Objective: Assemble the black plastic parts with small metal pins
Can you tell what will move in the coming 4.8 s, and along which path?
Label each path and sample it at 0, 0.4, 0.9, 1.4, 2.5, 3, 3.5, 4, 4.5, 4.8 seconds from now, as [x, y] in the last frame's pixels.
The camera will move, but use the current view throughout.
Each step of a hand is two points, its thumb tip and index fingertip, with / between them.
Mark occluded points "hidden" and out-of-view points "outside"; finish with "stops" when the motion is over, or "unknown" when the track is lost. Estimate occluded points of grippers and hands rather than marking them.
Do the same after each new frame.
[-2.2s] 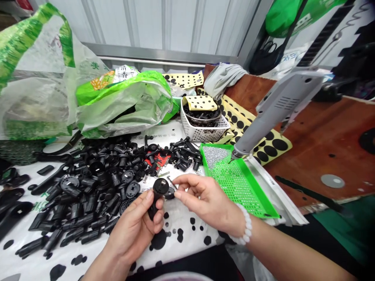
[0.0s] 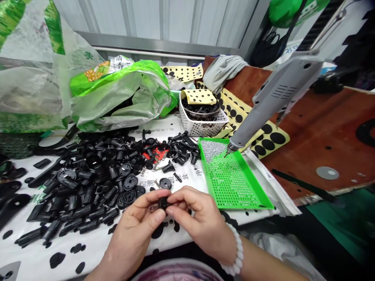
black plastic disc: [163, 203] [167, 210] [168, 209] [167, 204] [165, 216] [169, 222] [171, 222] [172, 217] [179, 206] [175, 212]
small metal pin: [164, 204] [168, 210] [169, 207] [170, 204] [167, 215] [172, 222] [174, 222] [174, 215] [173, 201] [169, 206]
left hand: [164, 208]/[164, 192] [170, 216]/[172, 199] [157, 216]/[168, 204] [155, 211]/[165, 203] [154, 217]/[168, 210] [159, 220]/[168, 214] [163, 220]/[171, 213] [164, 216]/[175, 213] [111, 208]/[113, 197] [111, 196]/[112, 189]
right hand: [170, 208]/[166, 207] [171, 213]/[173, 212] [178, 209]/[172, 210] [171, 216]/[168, 194] [163, 237]/[161, 202] [168, 249]/[166, 209] [169, 247]/[172, 206] [179, 228]/[176, 207] [185, 210]/[183, 207] [183, 213]/[180, 209]

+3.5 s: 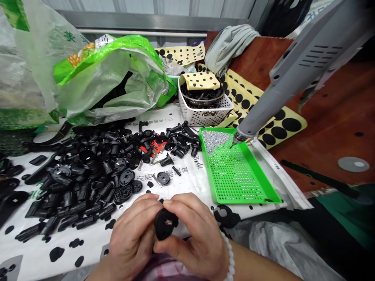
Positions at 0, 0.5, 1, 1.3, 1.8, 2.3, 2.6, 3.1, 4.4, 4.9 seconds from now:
black plastic disc: [165, 223] [166, 216] [176, 203] [172, 208] [173, 205] [176, 217] [173, 228] [183, 219] [179, 220] [176, 218]
small metal pin: [168, 222] [169, 214] [169, 198] [166, 202] [167, 200] [177, 214] [181, 215] [186, 215] hidden hidden
black plastic tube: hidden hidden hidden hidden [146, 199] [160, 213] [165, 217] [172, 219] [168, 220] [165, 220]
left hand: [157, 219]/[167, 211] [160, 213]/[171, 211] [105, 206]/[106, 194] [107, 192]/[108, 185] [147, 201]/[149, 192] [163, 211]/[169, 201] [162, 218]/[172, 209] [178, 226]/[175, 218] [170, 223]/[168, 218] [168, 225]/[170, 220]
right hand: [160, 254]/[165, 208] [174, 230]/[170, 207] [183, 207]/[180, 204] [180, 210]/[176, 206] [183, 208]/[178, 202] [188, 218]/[183, 212] [186, 234]/[175, 230] [190, 218]/[184, 218] [178, 245]/[173, 203] [178, 235]/[169, 209]

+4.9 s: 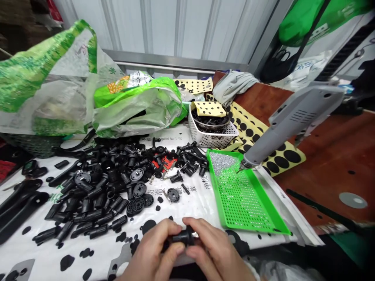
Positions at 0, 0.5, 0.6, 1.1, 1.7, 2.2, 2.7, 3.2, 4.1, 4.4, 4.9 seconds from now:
small metal pin: hidden hidden hidden hidden hidden hidden hidden [170, 206] [181, 229] [179, 232] [183, 232]
left hand: [179, 244]/[181, 239] [113, 173]/[108, 153] [125, 184]/[124, 171] [126, 214]/[131, 204] [131, 221]/[137, 212] [139, 218]/[143, 209] [140, 218]/[145, 211] [160, 217]/[162, 208] [177, 155]/[176, 155] [173, 163]/[172, 162] [178, 200]/[181, 195]
right hand: [193, 252]/[183, 225] [194, 225]/[190, 195] [193, 220]/[187, 196] [162, 175]/[158, 173] [167, 180]/[170, 179] [166, 180]/[166, 181] [164, 175]/[162, 179] [173, 196]/[171, 192] [191, 233]/[184, 230] [192, 239]/[187, 232] [195, 240]/[189, 235]

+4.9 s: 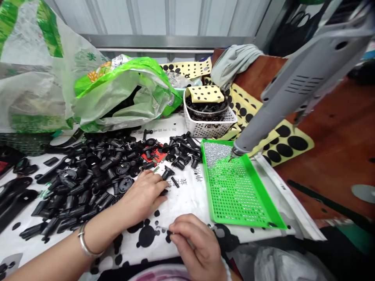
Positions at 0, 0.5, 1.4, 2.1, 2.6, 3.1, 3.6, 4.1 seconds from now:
small metal pin: [163, 229] [170, 224] hidden [162, 229] [160, 235] [160, 236] [163, 230] [160, 235]
black plastic disc: hidden [149, 192] hidden [163, 229] [162, 238] [162, 238] [160, 231] [157, 237]
left hand: [166, 194]/[170, 189] [143, 180]/[160, 183] [161, 230]/[171, 208] [161, 234]/[175, 211] [161, 252]/[168, 221] [162, 253]/[166, 222] [153, 234]/[166, 220] [150, 235]/[159, 245]
right hand: [177, 236]/[168, 232] [184, 229]/[180, 228] [172, 238]/[162, 237] [174, 230]/[167, 234] [173, 236]/[166, 241] [171, 237]/[164, 242] [159, 241]/[159, 223] [160, 240]/[144, 230]

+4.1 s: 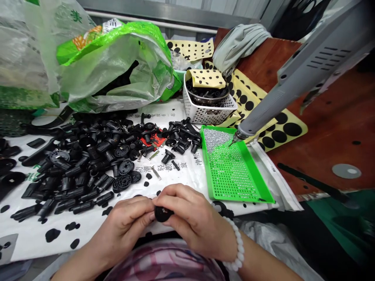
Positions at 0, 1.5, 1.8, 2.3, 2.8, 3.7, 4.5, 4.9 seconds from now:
small metal pin: [165, 211] [162, 206] [165, 206] [163, 207] [163, 200] hidden [169, 193] [163, 198]
black plastic disc: [162, 212] [159, 206] [163, 206] [161, 209] [160, 202] [158, 202] [175, 196] [169, 200]
left hand: [155, 212]/[164, 219] [153, 206]/[159, 212] [158, 208]/[163, 214] [155, 209]/[159, 216] [156, 203]/[163, 206] [157, 202]/[162, 212] [125, 188]/[116, 180] [120, 192]/[114, 182]
right hand: [166, 215]/[151, 206] [151, 231]/[154, 193] [149, 228]/[158, 200] [161, 223]/[151, 201] [144, 227]/[162, 199] [167, 204]/[163, 203] [184, 198]/[181, 196] [178, 202]/[175, 200]

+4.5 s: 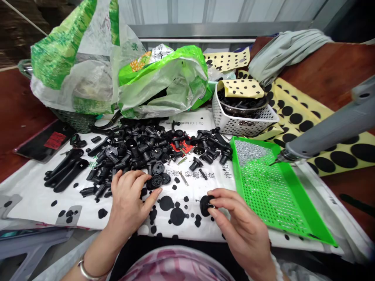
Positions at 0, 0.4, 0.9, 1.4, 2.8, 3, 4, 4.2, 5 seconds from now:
small metal pin: [199, 201] [192, 204] [191, 207] [195, 207] hidden hidden hidden hidden hidden
black plastic disc: [206, 205] [198, 207] [197, 210] [202, 210] [190, 240] [187, 236] [190, 228] [189, 222] [185, 224]
black plastic tube: hidden hidden [137, 194] [155, 203] [179, 232] [178, 226] [178, 224] [180, 222] [174, 222]
left hand: [157, 187]/[150, 178] [152, 190]/[148, 180] [134, 198]/[135, 192] [154, 206]/[155, 198] [184, 239]/[192, 233] [186, 234]/[192, 234] [187, 236]/[188, 236] [184, 227]/[186, 228] [182, 229]/[182, 237]
right hand: [214, 209]/[212, 207] [207, 212]/[204, 209] [205, 216]/[202, 211] [209, 214]/[207, 210] [208, 247]/[196, 244] [204, 239]/[194, 238] [189, 242]/[182, 216] [184, 242]/[183, 219] [180, 246]/[176, 217]

